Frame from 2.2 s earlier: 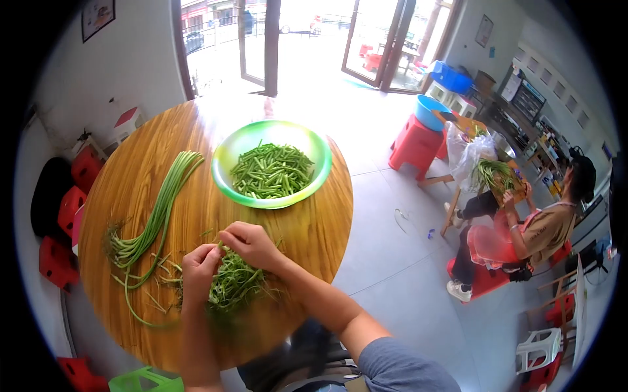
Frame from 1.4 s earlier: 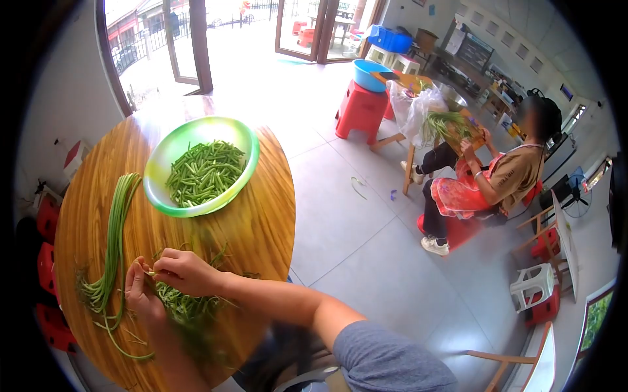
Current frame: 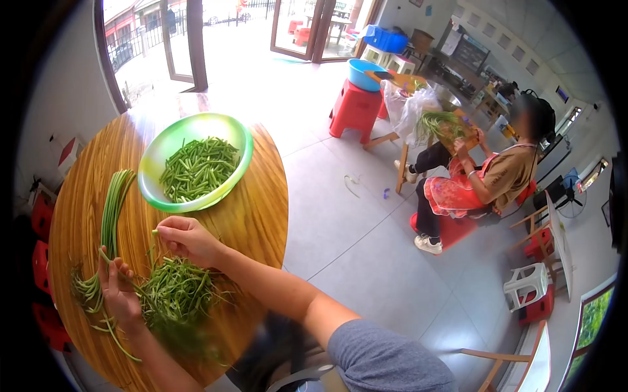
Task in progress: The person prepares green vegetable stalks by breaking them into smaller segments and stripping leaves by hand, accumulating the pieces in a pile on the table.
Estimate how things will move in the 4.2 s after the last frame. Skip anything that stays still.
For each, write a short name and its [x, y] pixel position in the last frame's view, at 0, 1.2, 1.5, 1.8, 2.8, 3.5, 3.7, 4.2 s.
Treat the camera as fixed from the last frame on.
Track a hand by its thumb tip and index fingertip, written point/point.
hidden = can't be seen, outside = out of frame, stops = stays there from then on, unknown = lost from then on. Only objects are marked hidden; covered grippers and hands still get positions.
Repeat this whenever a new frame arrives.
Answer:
long green garlic scape: [110, 267] [121, 291] [112, 290] [91, 295] [142, 294] [159, 290] [157, 287] [155, 298]
left hand: [108, 264]/[103, 248] [129, 284]/[130, 270] [117, 289]/[114, 271] [97, 296]/[89, 281] [138, 287]/[144, 277] [152, 285]/[165, 284] [153, 286]/[165, 287] [154, 285]/[162, 289]
right hand: [161, 231]/[158, 233] [164, 237]/[167, 234] [165, 225]/[167, 228] [168, 219]/[168, 224] [157, 238]/[150, 246] [153, 259]/[147, 258] [150, 263]/[145, 264] [154, 293]/[140, 288]

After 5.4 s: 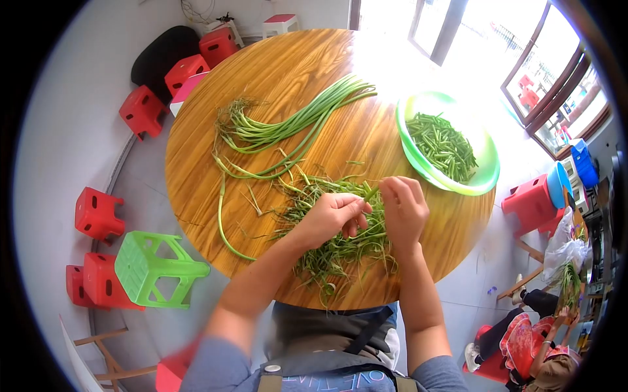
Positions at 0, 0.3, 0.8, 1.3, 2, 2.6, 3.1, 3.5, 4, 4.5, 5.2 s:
long green garlic scape: [355, 214] [341, 194] [325, 180] [329, 186] [363, 200] [335, 207] [327, 182] [357, 203] [361, 198] [369, 198] [321, 179]
left hand: [362, 203]/[368, 214] [338, 174]/[350, 177] [325, 166]/[339, 169] [329, 169]/[342, 179] [362, 201]/[367, 210] [346, 198]/[354, 204] [324, 170]/[337, 173] [360, 196]/[369, 193] [360, 199]/[367, 199] [358, 195]/[363, 201] [319, 164]/[336, 163]
right hand: [386, 185]/[389, 181] [357, 211]/[359, 206] [436, 248]/[429, 245] [388, 193]/[384, 191] [387, 184]/[376, 181] [350, 216]/[347, 207] [373, 202]/[377, 193] [448, 171]/[484, 159] [370, 203]/[371, 193] [395, 192]/[401, 193] [425, 202]/[423, 213]

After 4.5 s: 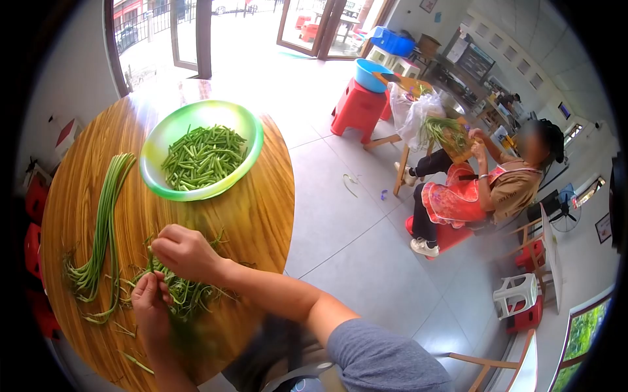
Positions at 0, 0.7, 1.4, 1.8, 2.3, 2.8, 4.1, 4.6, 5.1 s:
long green garlic scape: [152, 272] [122, 286] [151, 277] [147, 279] [133, 290] [147, 279] [120, 292] [142, 291] [144, 279]
left hand: [148, 274]/[157, 274] [112, 278]/[119, 266] [149, 276]/[161, 278] [149, 275]/[159, 280] [124, 280]/[136, 278] [146, 279]/[153, 271] [105, 282]/[110, 271] [132, 279]/[140, 268] [140, 275]/[151, 276]
right hand: [159, 252]/[162, 249] [172, 244]/[177, 254] [150, 249]/[147, 250] [144, 271]/[139, 265] [156, 256]/[156, 251] [149, 268]/[146, 259] [197, 239]/[199, 240] [154, 265]/[145, 249] [134, 249]/[135, 251]

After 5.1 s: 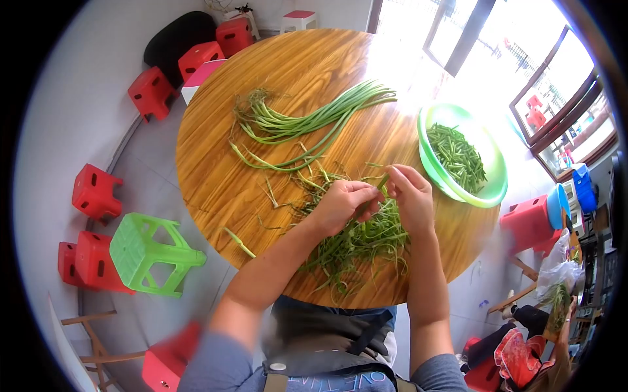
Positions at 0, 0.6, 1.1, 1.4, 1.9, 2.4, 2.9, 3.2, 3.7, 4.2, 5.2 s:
long green garlic scape: [373, 194] [372, 192] [357, 186] [368, 191] [361, 197] [342, 180] [337, 193] [336, 200] [329, 202] [326, 202] [375, 207]
left hand: [374, 188]/[383, 199] [373, 188]/[376, 201] [361, 169]/[373, 174] [372, 187]/[382, 185] [365, 176]/[376, 175] [345, 157]/[356, 158] [329, 148]/[344, 155] [327, 145]/[341, 152] [287, 130]/[301, 131] [272, 127]/[285, 124] [382, 189]/[393, 188]
right hand: [394, 169]/[388, 169] [386, 186]/[389, 178] [404, 179]/[407, 173] [424, 167]/[425, 162] [378, 197]/[381, 192] [452, 210]/[445, 211] [377, 188]/[379, 174] [346, 216]/[344, 203] [408, 209]/[405, 205] [424, 169]/[423, 164] [411, 183]/[410, 170]

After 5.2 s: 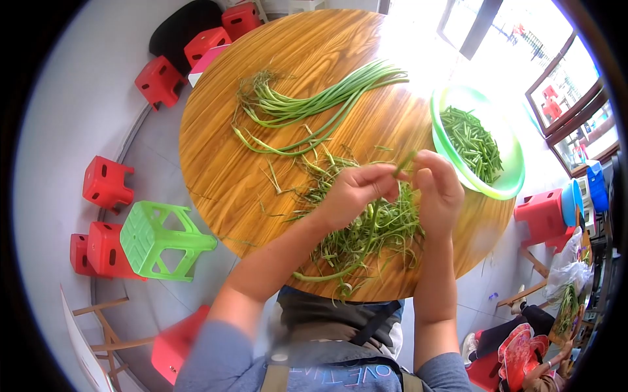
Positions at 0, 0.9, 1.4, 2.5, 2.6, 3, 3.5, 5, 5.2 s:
long green garlic scape: [381, 196] [302, 198] [379, 181] [359, 176] [362, 180] [379, 183] [370, 191] [360, 189] [363, 189]
pile of green stalk peelings: [365, 218] [353, 206] [372, 206] stops
left hand: [389, 176]/[401, 175] [327, 141]/[346, 143] [382, 174]/[393, 183] [364, 159]/[379, 162] [369, 163]/[385, 167] [383, 186]/[393, 184] [370, 168]/[382, 165] [371, 181]/[379, 190] [375, 181]/[384, 188]
right hand: [421, 170]/[419, 156] [348, 241]/[339, 231] [430, 151]/[407, 154] [410, 164]/[413, 157] [440, 152]/[444, 146] [399, 170]/[404, 157] [391, 187]/[395, 182] [372, 193]/[374, 182] [378, 190]/[379, 178]

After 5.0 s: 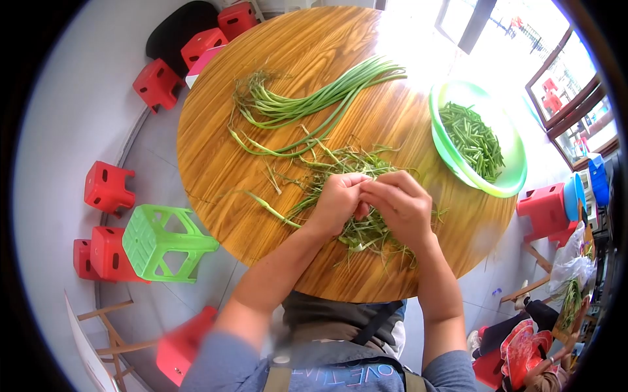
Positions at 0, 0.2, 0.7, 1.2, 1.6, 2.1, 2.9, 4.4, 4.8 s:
long green garlic scape: [357, 191] [360, 191] [369, 190] [378, 191] [364, 187] [348, 178] [382, 194] [368, 198] [349, 179]
left hand: [369, 182]/[377, 191] [372, 182]/[382, 189] [375, 177]/[389, 173] [383, 188]/[387, 196] [359, 162]/[374, 167] [347, 152]/[362, 148] [385, 192]/[390, 204] [371, 173]/[384, 173] [348, 152]/[361, 154]
right hand: [369, 195]/[371, 184] [375, 192]/[376, 180] [468, 147]/[478, 140] [400, 169]/[403, 164] [394, 190]/[395, 183] [391, 197]/[388, 190] [404, 171]/[399, 168] [388, 190]/[392, 183] [411, 226]/[405, 222]

